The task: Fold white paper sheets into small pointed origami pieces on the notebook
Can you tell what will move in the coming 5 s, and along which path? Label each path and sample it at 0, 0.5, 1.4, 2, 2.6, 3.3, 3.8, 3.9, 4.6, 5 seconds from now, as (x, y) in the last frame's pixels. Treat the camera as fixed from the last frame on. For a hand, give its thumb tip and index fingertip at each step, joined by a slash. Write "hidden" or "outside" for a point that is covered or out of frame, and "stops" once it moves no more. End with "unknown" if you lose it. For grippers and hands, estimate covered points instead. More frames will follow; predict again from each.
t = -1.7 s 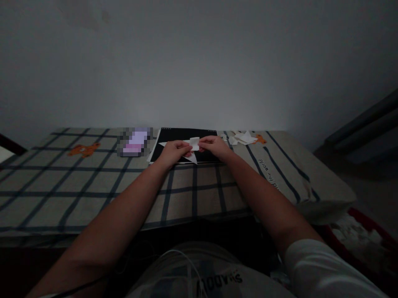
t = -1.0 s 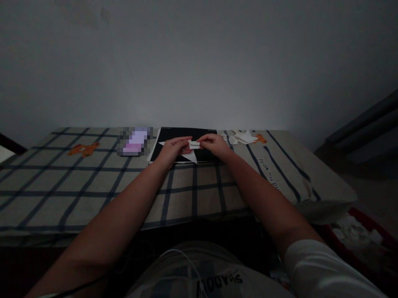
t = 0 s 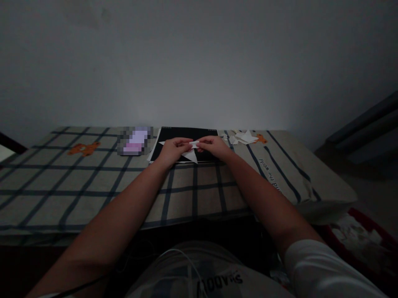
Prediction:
left hand: (193, 146)/(193, 141) (193, 144)/(194, 141) (192, 144)/(193, 145) (193, 145)/(192, 147) (193, 147)/(193, 151) (191, 143)/(190, 144) (194, 148)/(193, 152) (192, 146)/(191, 151) (194, 146)/(193, 146) (190, 144)/(188, 145)

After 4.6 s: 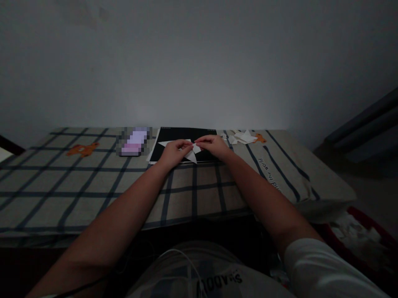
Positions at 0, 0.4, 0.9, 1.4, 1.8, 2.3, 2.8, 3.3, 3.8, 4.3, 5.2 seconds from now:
small folded white paper strip: (196, 148) (192, 144) (192, 144) (219, 136) (225, 141) stops
white paper sheet: (188, 155) (188, 155) (188, 155) (188, 155) (188, 155) (187, 149) (194, 149) (194, 149) (193, 149) (194, 139) (195, 141)
left hand: (194, 146)/(193, 146) (189, 144)/(188, 145) (189, 143)/(188, 145) (187, 144)/(189, 139) (186, 144)/(188, 140) (190, 153)/(189, 147) (197, 160)/(197, 152) (196, 161)/(195, 152) (195, 160)/(194, 152) (193, 147)/(192, 141) (197, 146)/(195, 135)
right hand: (196, 145)/(195, 143) (196, 145)/(194, 144) (197, 145)/(194, 143) (221, 136)/(219, 135) (229, 140)/(227, 140) (215, 140)/(212, 139) (199, 150)/(200, 144) (199, 151)/(201, 146) (199, 150)/(200, 146) (201, 140)/(202, 127) (195, 141)/(199, 144)

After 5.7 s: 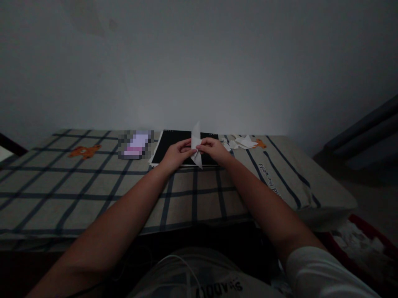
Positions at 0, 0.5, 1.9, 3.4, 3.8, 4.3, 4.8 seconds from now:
white paper sheet: (197, 144) (191, 136) (196, 145) (195, 156) stops
left hand: (197, 151)/(195, 140) (180, 145)/(178, 134) (183, 142)/(182, 140) (195, 149)/(194, 147) (192, 144)/(189, 148) (193, 146)/(192, 148) (194, 148)/(193, 150)
right hand: (196, 148)/(200, 148) (208, 136)/(213, 137) (209, 140)/(211, 140) (202, 142)/(203, 140) (200, 144)/(200, 141) (199, 144)/(201, 147) (199, 145)/(201, 148)

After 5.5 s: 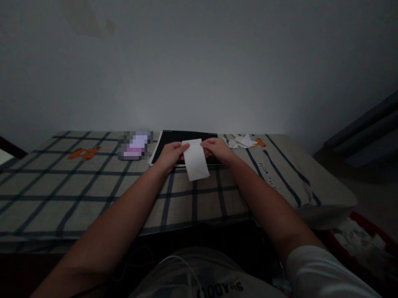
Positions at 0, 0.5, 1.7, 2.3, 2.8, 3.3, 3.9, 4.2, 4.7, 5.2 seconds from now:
white paper sheet: (195, 159) (195, 159) (197, 154) (193, 151) (196, 146) (193, 144) (196, 141) (194, 139) (196, 136) (197, 136)

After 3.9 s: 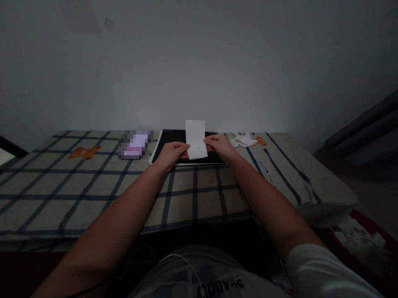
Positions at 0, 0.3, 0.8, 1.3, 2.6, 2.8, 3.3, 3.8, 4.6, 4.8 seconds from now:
white paper sheet: (196, 140) (194, 138) (196, 135) (197, 135) (195, 132) (196, 132) (198, 135) (195, 141) (195, 150) (195, 150)

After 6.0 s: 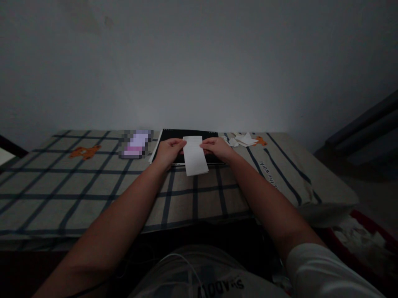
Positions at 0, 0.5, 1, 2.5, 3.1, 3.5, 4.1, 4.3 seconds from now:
white paper sheet: (195, 156) (195, 157) (196, 158) (193, 139) (196, 138) (192, 144) (195, 151) (194, 151)
left hand: (187, 142)/(186, 142) (186, 140)/(185, 140) (186, 140)/(184, 140) (186, 143)/(184, 139) (189, 144)/(185, 135) (182, 143)/(185, 140) (187, 144)/(191, 140) (188, 141)/(191, 132)
right hand: (200, 147)/(200, 147) (200, 148)/(199, 147) (199, 147)/(198, 147) (199, 142)/(201, 143) (202, 140)/(202, 140) (207, 135)/(206, 136) (202, 146)/(200, 148) (203, 151)/(204, 155)

